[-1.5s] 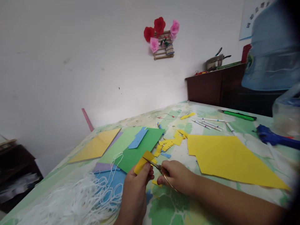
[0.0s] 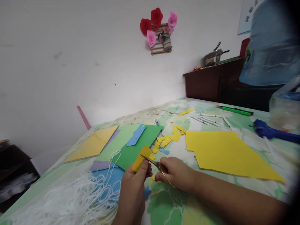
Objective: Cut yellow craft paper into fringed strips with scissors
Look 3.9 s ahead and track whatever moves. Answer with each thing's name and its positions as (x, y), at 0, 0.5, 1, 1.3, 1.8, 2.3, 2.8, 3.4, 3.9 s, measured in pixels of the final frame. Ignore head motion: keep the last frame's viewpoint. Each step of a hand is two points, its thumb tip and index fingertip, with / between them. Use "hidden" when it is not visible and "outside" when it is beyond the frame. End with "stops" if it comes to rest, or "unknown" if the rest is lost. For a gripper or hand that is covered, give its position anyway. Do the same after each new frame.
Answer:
small yellow paper strip: (142, 158) (141, 160) (143, 157) (143, 157) (146, 156) (147, 158) (145, 157) (144, 156) (146, 154)
left hand: (148, 160)/(148, 165) (147, 159)/(148, 165) (147, 159)/(149, 160) (146, 158)/(149, 161) (148, 160)/(151, 169) (149, 159)/(152, 174) (148, 159)/(152, 166) (145, 158)/(148, 170) (148, 159)/(151, 169)

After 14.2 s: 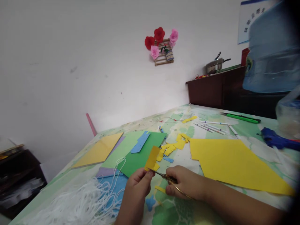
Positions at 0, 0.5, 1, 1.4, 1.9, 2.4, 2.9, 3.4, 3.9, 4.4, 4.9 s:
gold-handled scissors: (165, 178) (166, 179) (166, 177) (166, 179) (167, 181) (166, 179) (166, 177) (165, 175) (165, 174) (168, 158) (167, 160)
small yellow paper strip: (152, 158) (154, 162) (154, 159) (155, 160) (155, 162) (153, 161) (158, 165) (154, 163) (166, 211) (170, 215) (162, 189)
left hand: (152, 170)/(153, 177) (154, 171)/(154, 178) (155, 171)/(153, 179) (157, 173)/(156, 180) (157, 175)/(156, 183) (157, 175)/(154, 182) (153, 171)/(155, 174) (150, 167)/(150, 176) (156, 172)/(157, 170) outside/(172, 205) (165, 194)/(166, 194)
right hand: (164, 191)/(172, 185) (164, 194)/(172, 188) (164, 191)/(173, 187) (166, 193)/(174, 187) (168, 198)/(174, 190) (166, 198)/(173, 188) (164, 192)/(172, 185) (164, 188)/(172, 183) (164, 185)/(171, 182) (163, 167)/(173, 169) (163, 170)/(173, 170)

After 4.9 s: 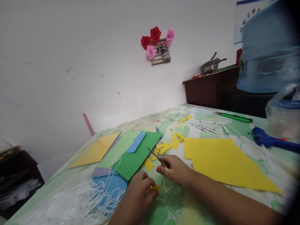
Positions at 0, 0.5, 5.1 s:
gold-handled scissors: (160, 160) (163, 156) outside
small yellow paper strip: (154, 188) (146, 167) (163, 151)
large cut yellow paper sheet: (223, 162) (223, 162) (245, 198)
left hand: (156, 192)/(158, 192) (140, 165)/(139, 162) (216, 187)/(199, 167)
right hand: (156, 169)/(165, 169) (158, 161)/(165, 165) outside

